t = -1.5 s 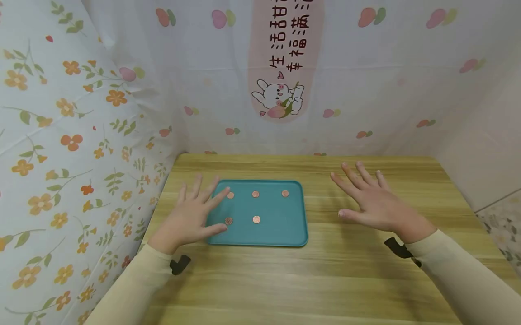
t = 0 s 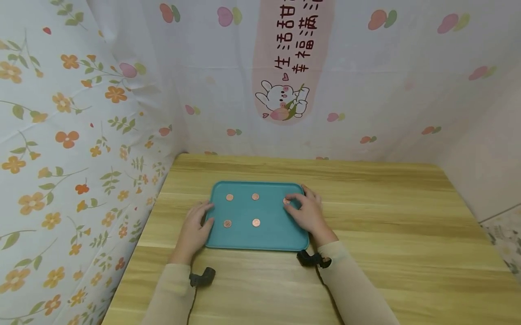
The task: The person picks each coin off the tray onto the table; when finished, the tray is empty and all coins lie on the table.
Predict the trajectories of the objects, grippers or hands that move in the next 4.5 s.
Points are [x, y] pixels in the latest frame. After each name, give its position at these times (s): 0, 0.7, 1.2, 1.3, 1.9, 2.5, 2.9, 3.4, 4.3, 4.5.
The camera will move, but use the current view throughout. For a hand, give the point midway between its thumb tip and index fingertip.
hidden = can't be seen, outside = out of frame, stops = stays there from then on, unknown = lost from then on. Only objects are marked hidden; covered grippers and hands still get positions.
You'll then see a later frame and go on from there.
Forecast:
copper coin: [286, 201] [288, 204] [299, 196] [314, 189] [322, 192] stops
right hand: [288, 202] [291, 204] [303, 200] [315, 192] [326, 191] [325, 192] [326, 186] [271, 200] [254, 196] [255, 196]

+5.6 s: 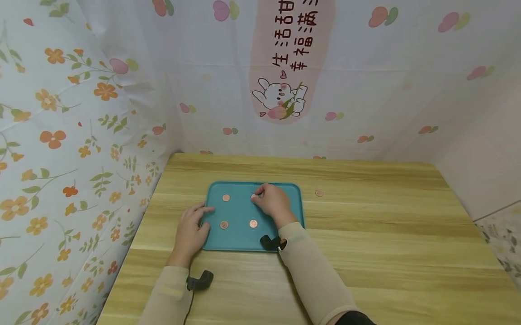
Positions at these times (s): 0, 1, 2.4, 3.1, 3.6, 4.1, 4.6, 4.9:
copper coin: [254, 196] [255, 196] hidden [347, 194] stops
right hand: [256, 196] [259, 192] [343, 191] [353, 195] [350, 194] [352, 195] [355, 191] [356, 188]

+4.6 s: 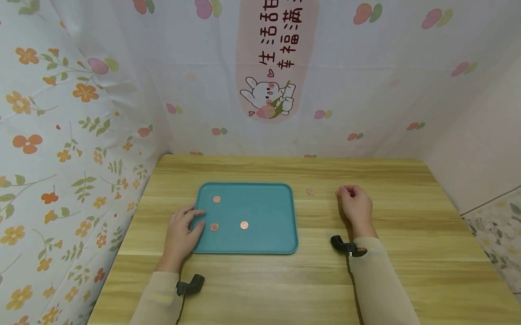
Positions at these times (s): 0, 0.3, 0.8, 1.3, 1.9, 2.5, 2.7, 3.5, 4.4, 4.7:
right hand: [345, 189] [346, 186] [335, 180] [273, 185] [232, 201] [214, 196] [215, 198] [218, 200] [219, 203] [226, 197]

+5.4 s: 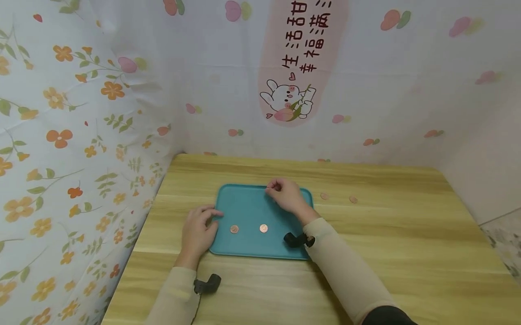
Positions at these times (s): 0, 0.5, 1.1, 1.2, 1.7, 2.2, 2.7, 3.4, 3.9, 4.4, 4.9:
copper coin: [267, 190] [334, 184] [372, 193] [375, 194] [378, 198] stops
right hand: [271, 190] [336, 181] [376, 192] [380, 194] [383, 197] [383, 197] [383, 197] [394, 193] [367, 182] [306, 184] [274, 202]

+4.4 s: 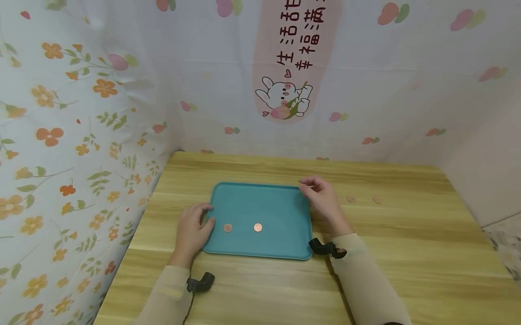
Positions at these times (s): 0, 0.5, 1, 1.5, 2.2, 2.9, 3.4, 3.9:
copper coin: [257, 227] [257, 227] [257, 227] [257, 227] [257, 228] [261, 228] [271, 215] [307, 209]
right hand: [303, 184] [270, 201] [263, 214] [258, 225] [258, 230] [265, 229] [276, 217] [310, 209]

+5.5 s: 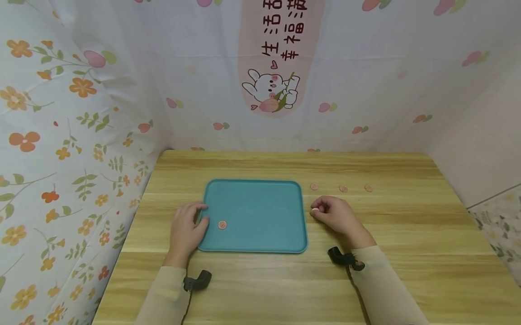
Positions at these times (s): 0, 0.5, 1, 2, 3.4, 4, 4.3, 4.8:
right hand: [316, 211] [315, 211] [315, 211] [270, 199] [221, 228] [221, 229] [222, 230] [225, 231]

